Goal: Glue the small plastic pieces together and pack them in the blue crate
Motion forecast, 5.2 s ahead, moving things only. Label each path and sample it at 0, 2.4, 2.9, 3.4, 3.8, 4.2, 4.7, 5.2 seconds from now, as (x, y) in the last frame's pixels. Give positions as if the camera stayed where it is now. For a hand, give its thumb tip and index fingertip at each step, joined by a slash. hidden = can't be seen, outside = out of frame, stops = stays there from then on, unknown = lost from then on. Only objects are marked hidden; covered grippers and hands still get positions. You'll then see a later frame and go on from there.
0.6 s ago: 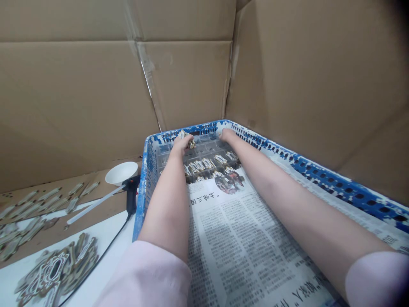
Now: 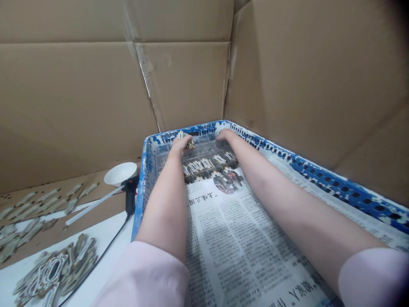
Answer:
bunch of white and gold plastic pieces: (188, 142) hidden outside (9, 285) (20, 285) (13, 297) outside outside
bunch of white and gold plastic pieces: hidden (69, 185) outside (27, 272) (50, 282) stops

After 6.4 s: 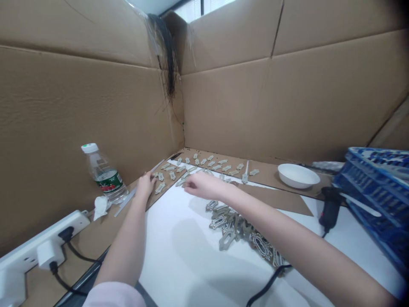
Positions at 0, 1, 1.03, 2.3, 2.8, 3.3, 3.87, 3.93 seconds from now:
stack of glued plastic pieces: (153, 177) (163, 173) (163, 174) (154, 176) (154, 174) (151, 170) (166, 163) (167, 162)
left hand: (155, 179)/(154, 177) (162, 178)/(163, 174) (161, 178)/(163, 174) (152, 178)/(155, 175) (155, 178)/(154, 175) (153, 173)/(152, 171) (165, 165)/(166, 162) (166, 165)/(167, 162)
right hand: (189, 189)/(192, 194) (173, 171)/(177, 170) (172, 171)/(176, 170) unknown

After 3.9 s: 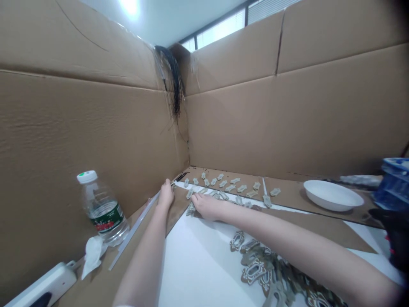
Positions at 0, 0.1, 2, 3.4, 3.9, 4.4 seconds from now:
stack of glued plastic pieces: (173, 186) (173, 185) hidden outside outside outside
stack of glued plastic pieces: (191, 197) (190, 197) hidden outside outside outside

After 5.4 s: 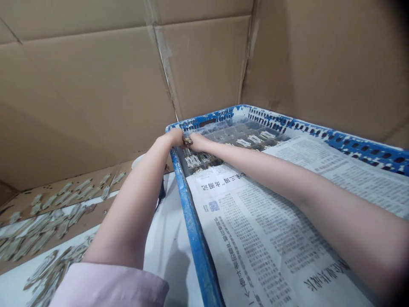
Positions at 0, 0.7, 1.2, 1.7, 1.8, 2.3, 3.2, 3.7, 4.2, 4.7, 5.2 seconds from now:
stack of glued plastic pieces: hidden (188, 140) (189, 139) (192, 140) (192, 140) (196, 132) (197, 133) (195, 134) (193, 134) (196, 133) (200, 136)
left hand: (184, 148)/(182, 144) (184, 148)/(184, 143) (184, 147)/(185, 143) (184, 150)/(184, 144) (183, 150)/(184, 145) (191, 137)/(192, 136) (192, 132)/(192, 134) (193, 134)/(192, 136) (194, 134)/(191, 136) (193, 134)/(190, 139) (187, 150)/(183, 145)

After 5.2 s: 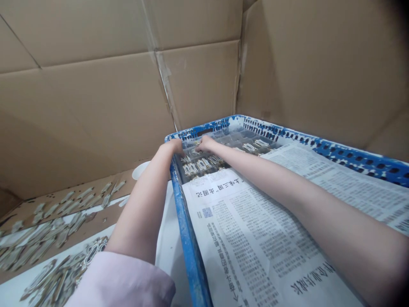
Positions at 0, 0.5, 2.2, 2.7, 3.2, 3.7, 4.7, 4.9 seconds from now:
stack of glued plastic pieces: (197, 145) (193, 151) (198, 140) (199, 138) (201, 137) (198, 136) (198, 142) (196, 142)
left hand: (185, 158)/(181, 154) (187, 159)/(182, 154) (186, 146)/(187, 139) (191, 143)/(192, 137) (190, 140)/(190, 137) (193, 140)/(193, 134) (198, 139)/(198, 137) (197, 136)/(197, 135)
right hand: (197, 151)/(200, 149) (192, 156)/(194, 151) (196, 150)/(199, 148) (197, 139)/(198, 138) (201, 137)/(199, 137) (193, 133)/(195, 136) (191, 143)/(191, 143) (190, 142)/(189, 144)

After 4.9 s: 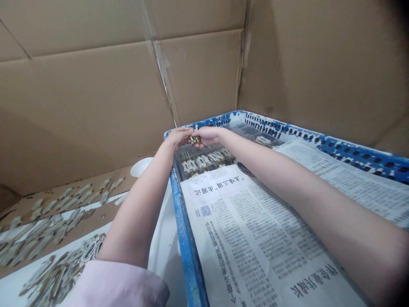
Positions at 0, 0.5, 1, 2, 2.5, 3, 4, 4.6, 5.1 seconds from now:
left hand: (196, 132)/(196, 131) (194, 135)/(195, 134) (194, 133)/(198, 135) (190, 133)/(193, 133) (191, 132)/(192, 136) (191, 132)/(192, 135) (193, 136)/(194, 139) (195, 143)/(194, 142) (195, 146)/(196, 141)
right hand: (189, 138)/(188, 140) (191, 138)/(192, 142) (192, 133)/(194, 141) (192, 134)/(191, 139) (192, 139)/(192, 138) (197, 125)/(196, 134) (195, 135)/(194, 136) (192, 141)/(195, 140) (197, 146)/(197, 143)

